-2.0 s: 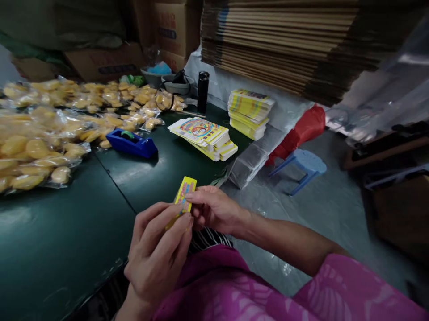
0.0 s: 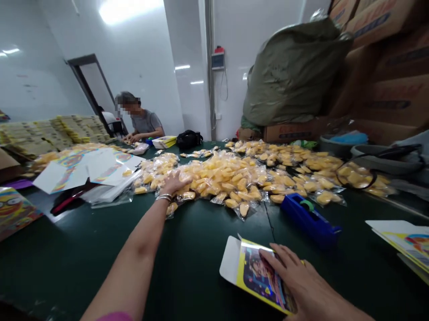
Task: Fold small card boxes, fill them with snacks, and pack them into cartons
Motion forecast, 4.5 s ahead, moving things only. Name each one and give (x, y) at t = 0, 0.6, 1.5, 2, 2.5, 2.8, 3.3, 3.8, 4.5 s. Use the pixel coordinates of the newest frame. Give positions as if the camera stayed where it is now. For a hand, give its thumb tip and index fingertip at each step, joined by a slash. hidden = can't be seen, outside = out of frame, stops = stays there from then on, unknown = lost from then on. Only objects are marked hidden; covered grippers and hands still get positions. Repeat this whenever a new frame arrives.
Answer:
yellow printed card box: (263, 275) (294, 302) (323, 317) (323, 318) outside outside outside outside (322, 316)
yellow snack in clear wrapper: hidden (198, 250) (257, 271) (280, 288) (278, 293) hidden hidden hidden hidden
yellow snack in clear wrapper: hidden hidden hidden (244, 261) (244, 261) (244, 261) (243, 267) (276, 318) (286, 302)
left hand: (193, 180)/(181, 173) (213, 222)/(211, 212) (256, 276)/(262, 269) (276, 303)/(293, 301) (280, 283)/(279, 276) (279, 274)/(282, 261) (239, 272)/(242, 270) (296, 301)/(293, 289) (293, 310)/(278, 278)
right hand: outside/(264, 251) outside/(294, 276) outside/(324, 292) outside/(325, 294) outside/(324, 296) outside/(322, 297) outside/(322, 297) outside/(325, 295) outside/(324, 294)

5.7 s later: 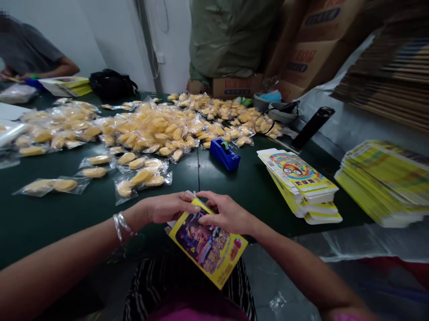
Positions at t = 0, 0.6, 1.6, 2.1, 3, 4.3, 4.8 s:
yellow printed card box: (208, 243) (198, 262) (194, 311) (188, 309) (190, 312) hidden hidden
left hand: (205, 211)/(207, 213) (182, 239)/(176, 217) (177, 273)/(173, 276) (178, 264)/(181, 268) (172, 268)/(175, 268) unknown
right hand: (200, 218)/(193, 195) (208, 240)/(210, 216) (206, 270)/(211, 270) (203, 256)/(203, 263) (212, 265)/(207, 261) (235, 142)/(238, 149) (236, 148)/(237, 152)

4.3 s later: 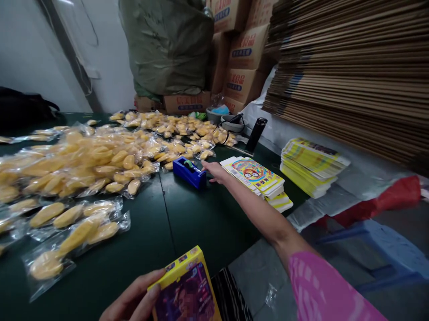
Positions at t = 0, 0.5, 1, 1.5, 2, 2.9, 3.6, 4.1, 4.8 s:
yellow printed card box: hidden hidden (181, 293) (169, 254) (181, 273) (186, 280) (169, 306) outside (25, 319)
right hand: (199, 161)/(203, 168) (202, 168)/(203, 171) (202, 175)/(203, 180) (215, 208)/(216, 214) (201, 294)/(200, 301) (197, 285)/(195, 290) (207, 285)/(205, 247) outside/(175, 291) outside/(71, 304)

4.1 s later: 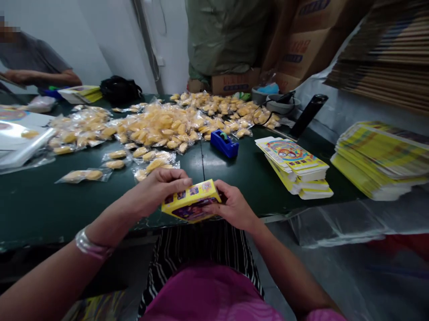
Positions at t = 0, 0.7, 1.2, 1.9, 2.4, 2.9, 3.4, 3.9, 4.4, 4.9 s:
yellow printed card box: (193, 202) (138, 183) hidden hidden hidden hidden hidden hidden hidden hidden
yellow printed card box: (290, 155) (290, 155) (285, 152) (234, 159) (212, 190) (214, 189) (213, 196) (201, 231) (204, 258) (206, 265)
left hand: (194, 176)/(186, 187) (139, 207)/(135, 177) unknown
right hand: (201, 208)/(203, 194) (149, 189)/(153, 186) (262, 158)/(272, 146) (255, 174)/(252, 168) (217, 181)/(219, 183) (198, 170)/(203, 178) (205, 171)/(204, 174) (209, 199)/(209, 178) (216, 215)/(214, 206) (219, 213)/(221, 209)

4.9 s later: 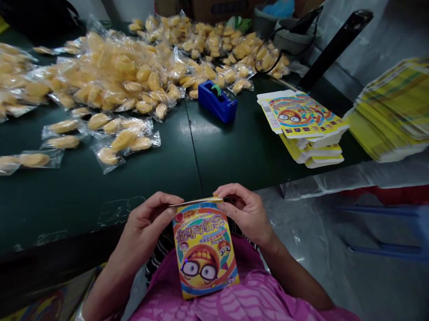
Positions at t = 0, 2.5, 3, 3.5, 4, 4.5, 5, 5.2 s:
yellow printed card box: (204, 247) hidden hidden hidden (176, 171) (197, 186) (186, 184) (169, 174)
right hand: (216, 204)/(219, 198) (220, 81)/(227, 93) (230, 98)/(231, 100) (231, 102)/(232, 106) (212, 204)/(209, 204) (205, 188)/(209, 195) (184, 182)/(197, 188) (189, 178)/(205, 184)

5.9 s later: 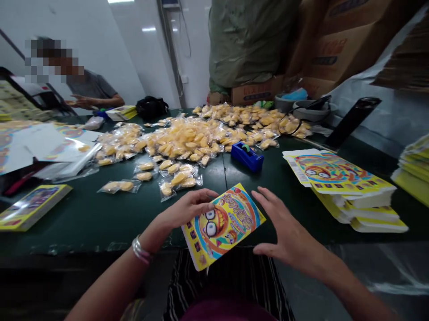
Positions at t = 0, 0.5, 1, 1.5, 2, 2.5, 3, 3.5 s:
yellow printed card box: (223, 225) (240, 193) (240, 189) (241, 197) stops
yellow snack in clear wrapper: (178, 179) (181, 177) (186, 180) (192, 175) (214, 186) (217, 191) (221, 187) (222, 189)
yellow snack in clear wrapper: (189, 183) (189, 183) (190, 181) (192, 182) (196, 188) (200, 194) (205, 202) (202, 188)
left hand: (222, 208)/(222, 202) (183, 182)/(186, 172) (187, 182)/(190, 174) (187, 180)/(190, 178) (210, 195)/(213, 200) (216, 191)/(219, 187) (221, 192)/(221, 190) (210, 193)/(209, 182)
right hand: (249, 234)/(243, 198) (252, 189)/(242, 180) (248, 214)/(244, 182) (257, 220)/(245, 187) (258, 222)/(246, 190) stops

